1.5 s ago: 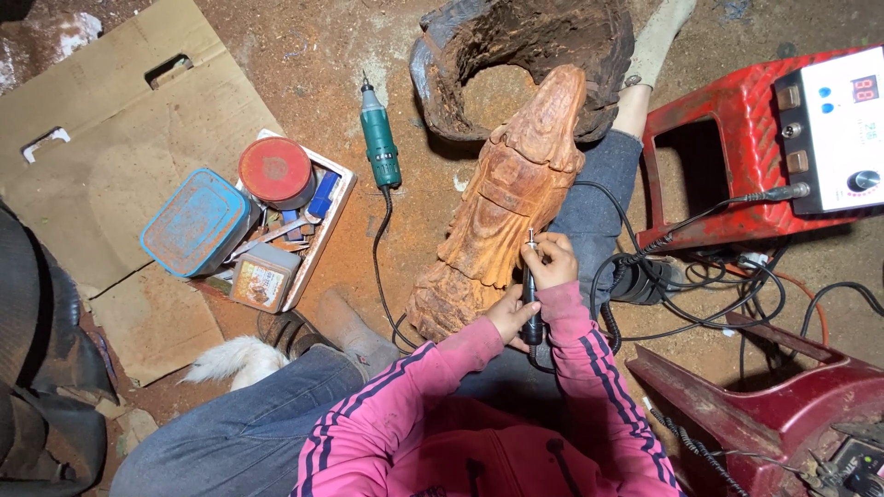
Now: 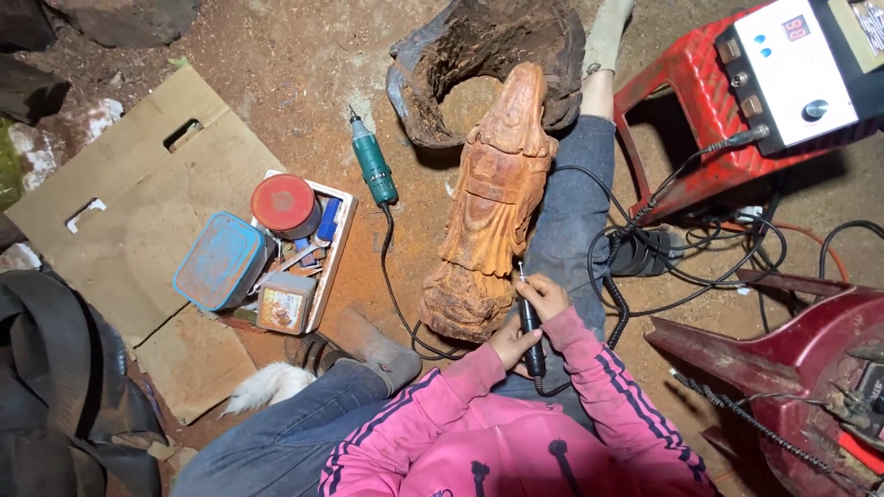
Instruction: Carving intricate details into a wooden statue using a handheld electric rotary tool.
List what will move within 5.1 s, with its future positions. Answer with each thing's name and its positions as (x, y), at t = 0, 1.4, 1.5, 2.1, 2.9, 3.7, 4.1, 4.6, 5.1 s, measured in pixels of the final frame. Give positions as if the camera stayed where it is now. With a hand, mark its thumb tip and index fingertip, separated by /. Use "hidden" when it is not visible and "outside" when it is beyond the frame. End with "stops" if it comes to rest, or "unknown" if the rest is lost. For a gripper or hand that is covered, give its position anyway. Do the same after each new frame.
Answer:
carved wooden statue: (492, 207) (506, 193) (508, 193) (503, 196) (505, 184) (517, 170) (515, 182) (523, 179) (510, 179)
black rotary carving handpiece: (530, 329) (549, 334) (551, 340) (559, 347) (763, 458) (637, 210) (631, 296) (542, 360) (496, 342)
left hand: (538, 331)/(535, 327) (504, 324)/(499, 300) (511, 319)/(487, 270) (464, 314)/(447, 259) (447, 292)/(438, 241) (448, 297)/(440, 238) (453, 297)/(441, 242) (462, 294)/(429, 258) (493, 337)/(482, 318)
right hand: (517, 285)/(527, 302) (555, 283)/(546, 309) (555, 286)/(547, 312) (564, 294)/(554, 320) (817, 387)/(756, 411) (600, 146)/(611, 193) (594, 228)/(598, 262) (517, 308)/(517, 333) (471, 308)/(489, 320)

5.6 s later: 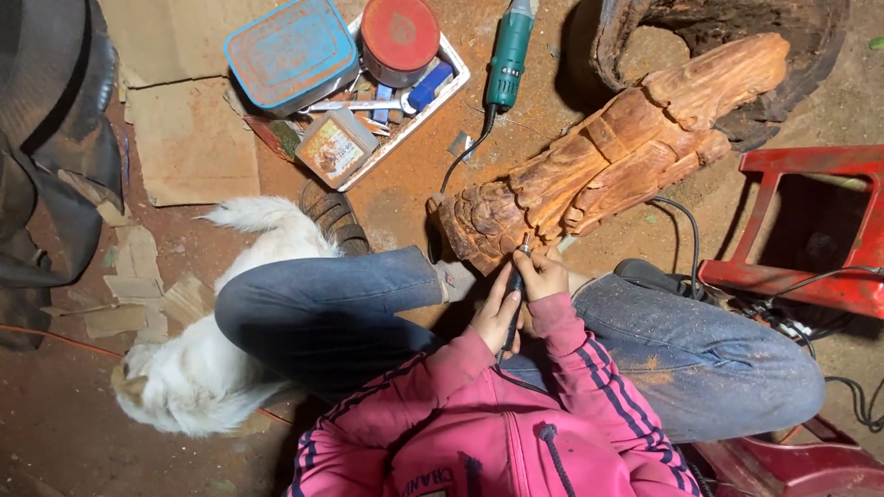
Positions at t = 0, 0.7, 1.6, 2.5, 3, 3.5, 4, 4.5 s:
black rotary carving handpiece: (512, 301) (513, 298) (511, 304) (516, 300) (530, 301) (576, 266) stops
white dog: (214, 352) (214, 352) (214, 352) (214, 352) (214, 352) (214, 352) (264, 311) (244, 297)
left hand: (513, 295)/(508, 267) (516, 287)/(509, 261) (516, 298)/(506, 273) (530, 296)/(514, 265) (498, 301)/(504, 281) outside (391, 267)/(382, 252) (318, 244)/(300, 234)
right hand: (513, 248)/(519, 272) (514, 248)/(520, 271) (514, 259)/(525, 284) (512, 262)/(524, 286) (529, 249)/(530, 249) (580, 223)/(582, 225) (588, 229)/(592, 218) (594, 221)/(590, 226)

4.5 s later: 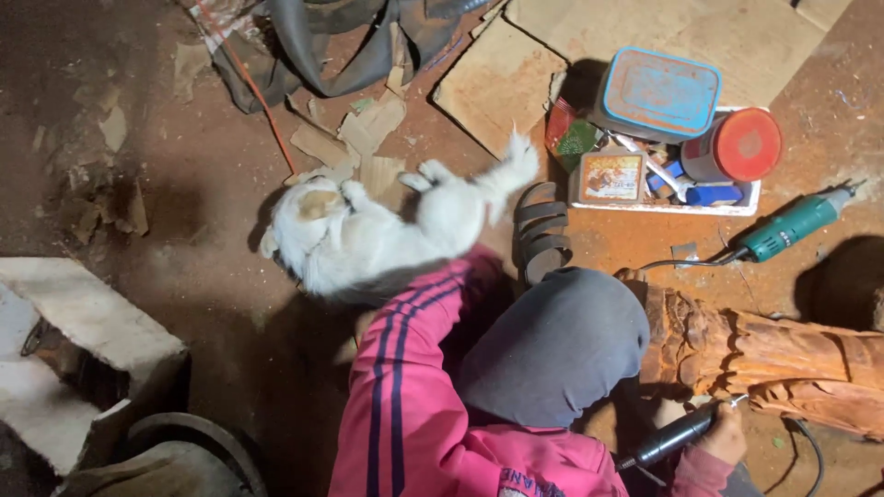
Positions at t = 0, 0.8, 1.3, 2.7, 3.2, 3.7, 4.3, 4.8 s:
black rotary carving handpiece: (677, 435) (671, 460) (654, 443) (653, 439) (656, 444) (654, 442) (662, 441) (663, 446)
white dog: (394, 235) (341, 221) (360, 264) stops
left hand: (478, 243)/(469, 225) (463, 169)/(463, 132) (665, 444)/(684, 411) (639, 454)/(643, 419) (651, 463)/(652, 425) (655, 459)/(651, 424) (660, 465)/(662, 422) (654, 463)/(668, 427)
right hand: (720, 407)/(709, 407) (723, 436)/(706, 433) (688, 407)/(684, 407) (678, 424)/(672, 449) (678, 424)/(670, 447) (674, 420)/(668, 441) (677, 422)/(680, 419) (691, 431)/(681, 427)

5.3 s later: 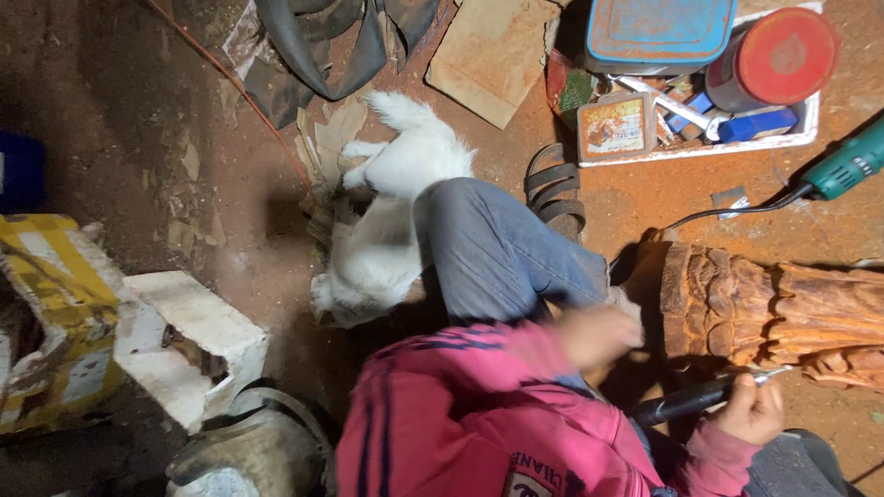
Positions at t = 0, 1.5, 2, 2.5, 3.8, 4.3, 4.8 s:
black rotary carving handpiece: (691, 400) (691, 388) (703, 402) (673, 386) (677, 389) (677, 387) (688, 392)
left hand: (611, 335)/(628, 323) (599, 246)/(592, 251) (719, 382)/(738, 345) (694, 380)/(716, 341) (683, 387)/(707, 354) (684, 385)/(701, 351) (691, 390)/(713, 354)
right hand: (750, 374)/(729, 381) (742, 371)/(752, 365) (783, 380)/(766, 388) (727, 357)/(718, 351) (720, 357)/(698, 375) (723, 360)/(698, 371) (732, 367)/(705, 377)

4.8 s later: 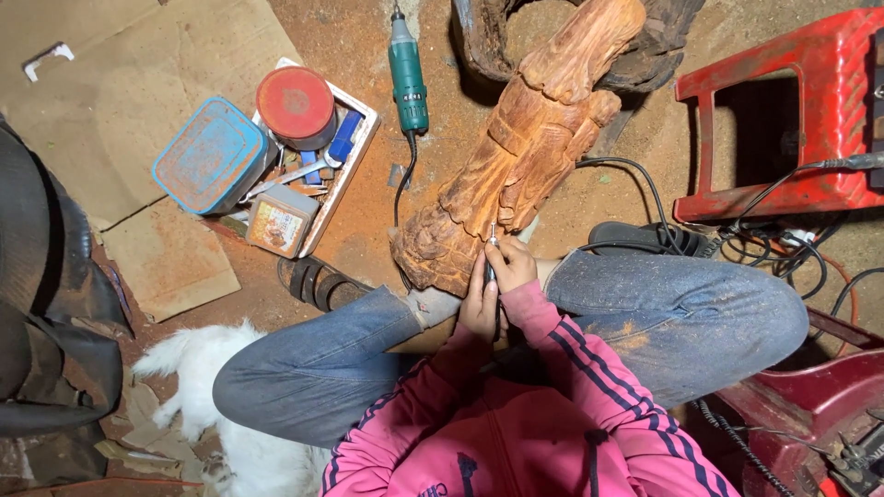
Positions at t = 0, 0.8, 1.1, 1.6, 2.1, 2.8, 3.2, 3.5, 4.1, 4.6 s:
black rotary carving handpiece: (492, 283) (493, 279) (493, 277) (492, 277) (491, 281) (485, 280) (485, 280) (487, 281) (502, 271) (503, 265)
left hand: (492, 280)/(479, 247) (493, 284)/(485, 253) (491, 285)/(483, 254) (490, 289)/(482, 257) (489, 292)/(481, 261) (489, 296)/(479, 260) (489, 294)/(478, 259) (488, 294)/(477, 262) (502, 279)/(496, 248) (504, 269)/(496, 240)
right hand: (486, 245)/(488, 265) (489, 244)/(490, 264) (487, 245)/(488, 263) (486, 249)/(489, 266) (485, 253)/(488, 269) (485, 252)/(488, 273) (482, 253)/(487, 274) (481, 256)/(484, 277) (497, 239)/(501, 255) (496, 232)/(503, 247)

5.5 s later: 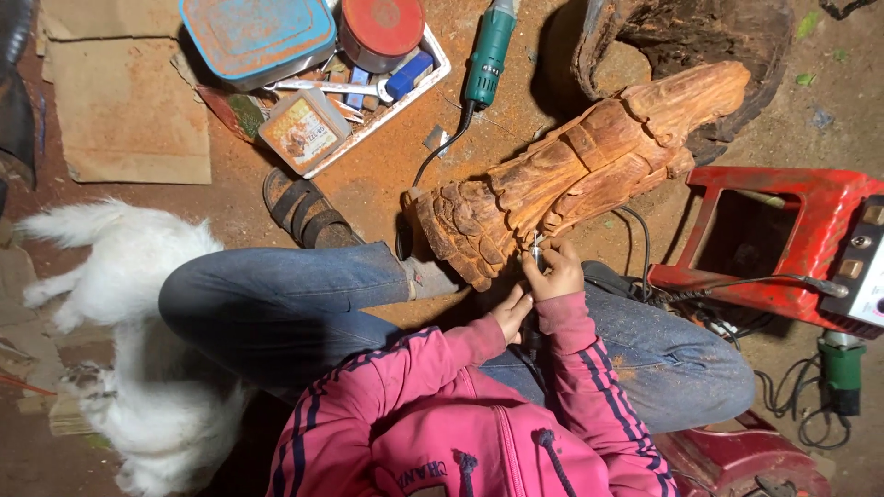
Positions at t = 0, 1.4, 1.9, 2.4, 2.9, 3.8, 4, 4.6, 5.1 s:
black rotary carving handpiece: (535, 293) (548, 290) (549, 291) (548, 294) (544, 293) (538, 294) (535, 295) (530, 292) (514, 291)
left hand: (534, 294)/(519, 282) (554, 281)/(543, 272) (558, 278)/(547, 269) (558, 280)/(548, 273) (554, 280)/(545, 272) (547, 284)/(539, 275) (546, 285)/(540, 275) (533, 284)/(523, 274) (514, 290)/(518, 287)
right hand: (524, 256)/(534, 263) (537, 245)/(551, 262) (540, 243)/(554, 262) (539, 244)/(551, 262) (537, 244)/(549, 260) (534, 245)/(547, 261) (533, 244)/(544, 258) (531, 246)/(544, 262) (526, 253)/(529, 270)

